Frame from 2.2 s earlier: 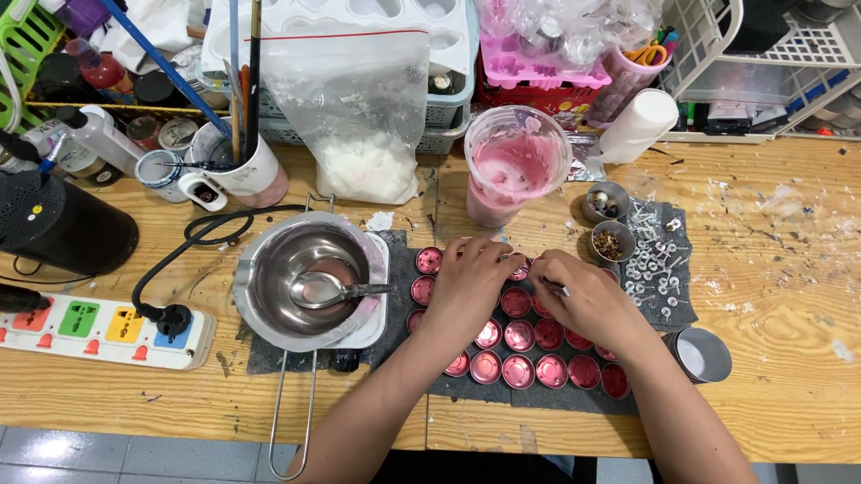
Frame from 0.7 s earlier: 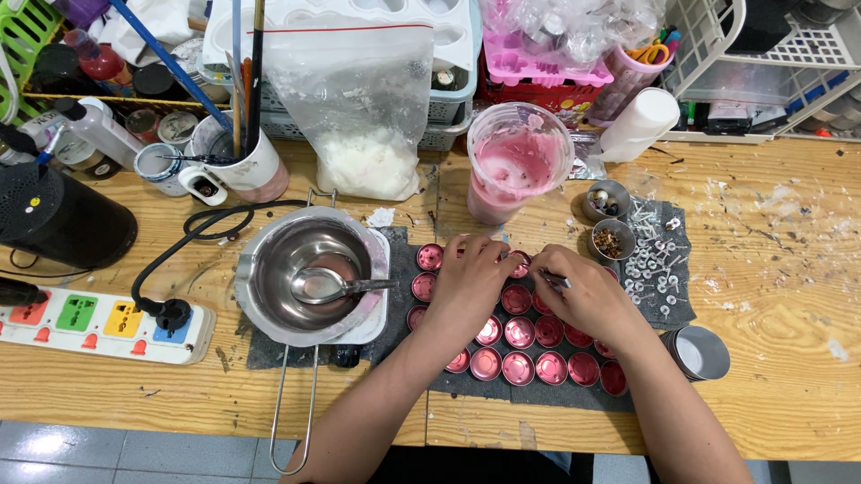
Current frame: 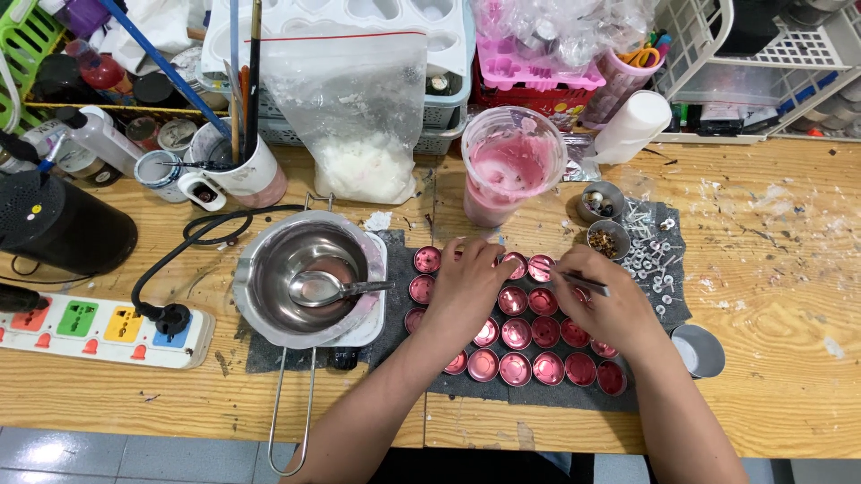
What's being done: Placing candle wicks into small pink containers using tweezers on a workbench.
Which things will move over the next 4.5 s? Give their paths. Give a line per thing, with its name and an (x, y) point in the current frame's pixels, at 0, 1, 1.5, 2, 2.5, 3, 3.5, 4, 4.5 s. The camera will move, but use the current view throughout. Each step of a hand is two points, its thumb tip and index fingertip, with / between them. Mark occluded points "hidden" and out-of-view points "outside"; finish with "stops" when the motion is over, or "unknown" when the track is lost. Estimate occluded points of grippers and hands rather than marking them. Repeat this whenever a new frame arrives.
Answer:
metal tweezers: (573, 280) (749, 283) (708, 278) (710, 273) (712, 270) (715, 268) (711, 269) (712, 269) (734, 272)
left hand: (491, 284)/(510, 262) (594, 331)/(614, 313) (622, 331)/(624, 317) (620, 332)/(615, 325) stops
right hand: (550, 280)/(560, 269) (723, 282)/(734, 274) (681, 284)/(689, 278) (683, 277)/(692, 271) (685, 275)/(696, 269) (686, 273)/(697, 267) (682, 275)/(692, 267) (684, 276)/(696, 266) (708, 274)/(721, 262)

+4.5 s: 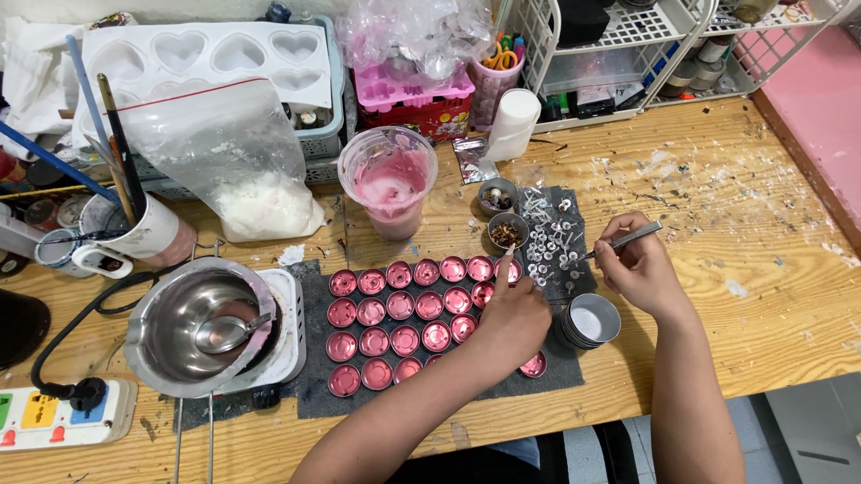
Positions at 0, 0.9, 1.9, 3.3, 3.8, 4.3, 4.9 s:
metal tweezers: (619, 242) (606, 244) (617, 245) (567, 302) (517, 305) (511, 312) (509, 316)
candle wick with metal base: hidden hidden (573, 257) (491, 296) (442, 289) (445, 292) (434, 291)
left hand: (529, 319)/(527, 314) (529, 319)/(526, 316) (531, 304)/(536, 298) (474, 309)/(470, 295) (425, 300)/(425, 289) (428, 300)/(429, 287) (436, 303)/(431, 280)
right hand: (598, 248)/(607, 235) (581, 255)/(588, 240) (596, 249)/(608, 237) (531, 302)/(545, 290) (493, 302)/(509, 288) (483, 306)/(491, 297) (479, 314)/(483, 311)

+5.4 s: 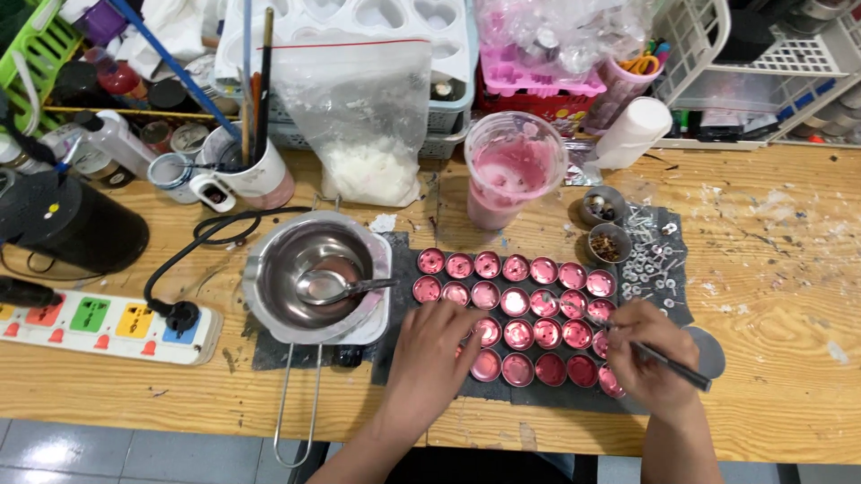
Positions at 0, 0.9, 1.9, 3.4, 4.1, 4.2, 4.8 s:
metal tweezers: (648, 352) (500, 322) (493, 319) (791, 343) (750, 292) (738, 285) (743, 268)
candle wick with metal base: (579, 313) (458, 297) (459, 296) hidden hidden (461, 295) (461, 295)
left hand: (482, 335)/(483, 314) (479, 381)/(455, 325) (481, 372)/(451, 321) (475, 352)/(459, 297) (560, 360)/(563, 311) (596, 370)/(606, 324) (634, 338)/(664, 297)
right hand: (609, 334)/(624, 330) (488, 328)/(481, 316) (478, 323)/(469, 307) (775, 336)/(814, 329) (726, 290)/(741, 281) (711, 286)/(724, 276) (720, 263)/(732, 256)

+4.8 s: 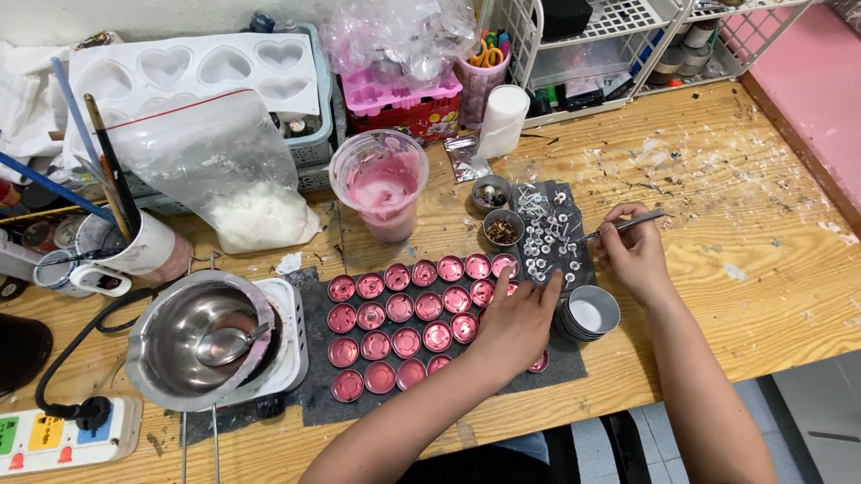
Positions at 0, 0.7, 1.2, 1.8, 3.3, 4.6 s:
metal tweezers: (622, 226) (642, 256) (571, 333) (550, 341) (467, 343) (432, 325)
candle wick with metal base: (572, 245) (570, 257) (489, 313) (474, 328) (419, 312) (397, 313)
left hand: (538, 316)/(554, 272) (535, 299)/(526, 253) (463, 332)/(470, 314) (450, 344)/(458, 330) (388, 342)/(385, 306) (377, 341)/(386, 309)
right hand: (602, 226)/(610, 217) (612, 250)/(625, 242) (541, 327)/(559, 314) (522, 336)/(535, 328) (447, 340)/(438, 331) (418, 332)/(407, 323)

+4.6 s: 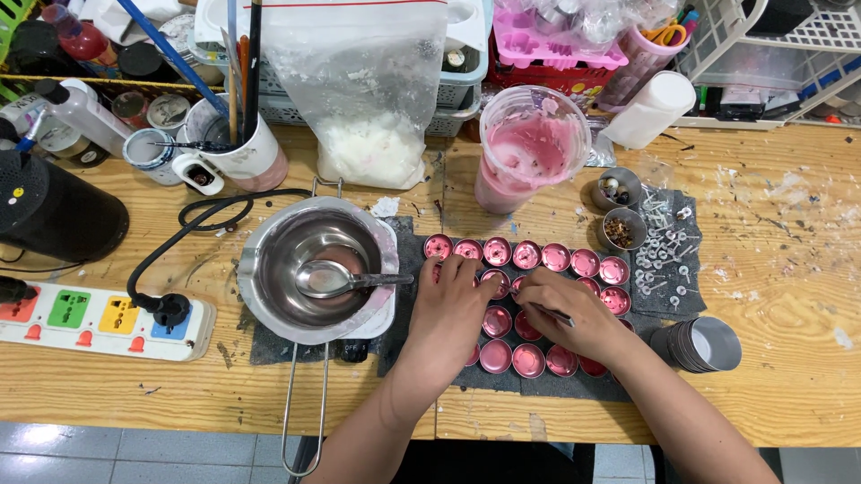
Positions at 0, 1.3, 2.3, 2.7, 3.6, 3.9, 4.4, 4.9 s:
metal tweezers: (545, 308) (815, 276) (764, 244) (808, 279) (629, 420) (616, 422) (566, 415) (538, 405)
candle wick with metal base: hidden hidden (693, 238) (709, 251) (546, 362) (535, 365) (497, 357) (479, 355)
left hand: (473, 307)/(491, 277) (602, 338)/(617, 316) (647, 322)/(637, 316) (640, 315)/(654, 298) (541, 385)/(555, 362) (528, 394)/(543, 366) (495, 384)/(500, 346) (482, 377)/(484, 335)
right hand: (521, 310)/(522, 299) (789, 269)/(812, 265) (741, 239)/(757, 233) (784, 262)/(803, 261) (597, 399)/(611, 403) (582, 404)/(594, 406) (535, 393)/(549, 398) (514, 393)/(523, 403)

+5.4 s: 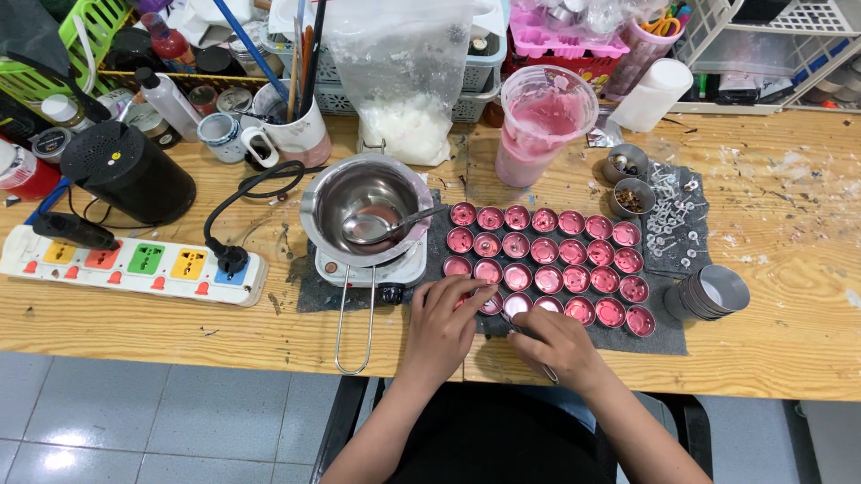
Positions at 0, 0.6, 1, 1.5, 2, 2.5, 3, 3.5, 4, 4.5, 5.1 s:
metal tweezers: (530, 342) (532, 346) (532, 347) (538, 350) (550, 349) (768, 318) (775, 216) (745, 198) (769, 206) (784, 290) (679, 334)
candle wick with metal base: hidden hidden hidden hidden hidden hidden hidden (697, 204) (703, 195) (709, 267) (607, 294)
left hand: (470, 317)/(492, 287) (473, 317)/(495, 295) (476, 320)/(496, 301) (476, 320)/(497, 300) (475, 324)/(497, 301) (512, 319)/(536, 297) (652, 306)/(660, 284) (651, 287)/(646, 281) (650, 293)/(638, 291) (670, 286)/(669, 239) (585, 304)/(600, 278)
right hand: (513, 344)/(510, 332) (514, 344)/(510, 332) (514, 348)/(511, 335) (518, 343)/(520, 337) (524, 338)/(536, 333) (722, 302)/(759, 299) (764, 216)/(770, 212) (722, 204)/(730, 197) (753, 197)/(766, 194) (735, 271)/(753, 268) (639, 319)/(660, 314)

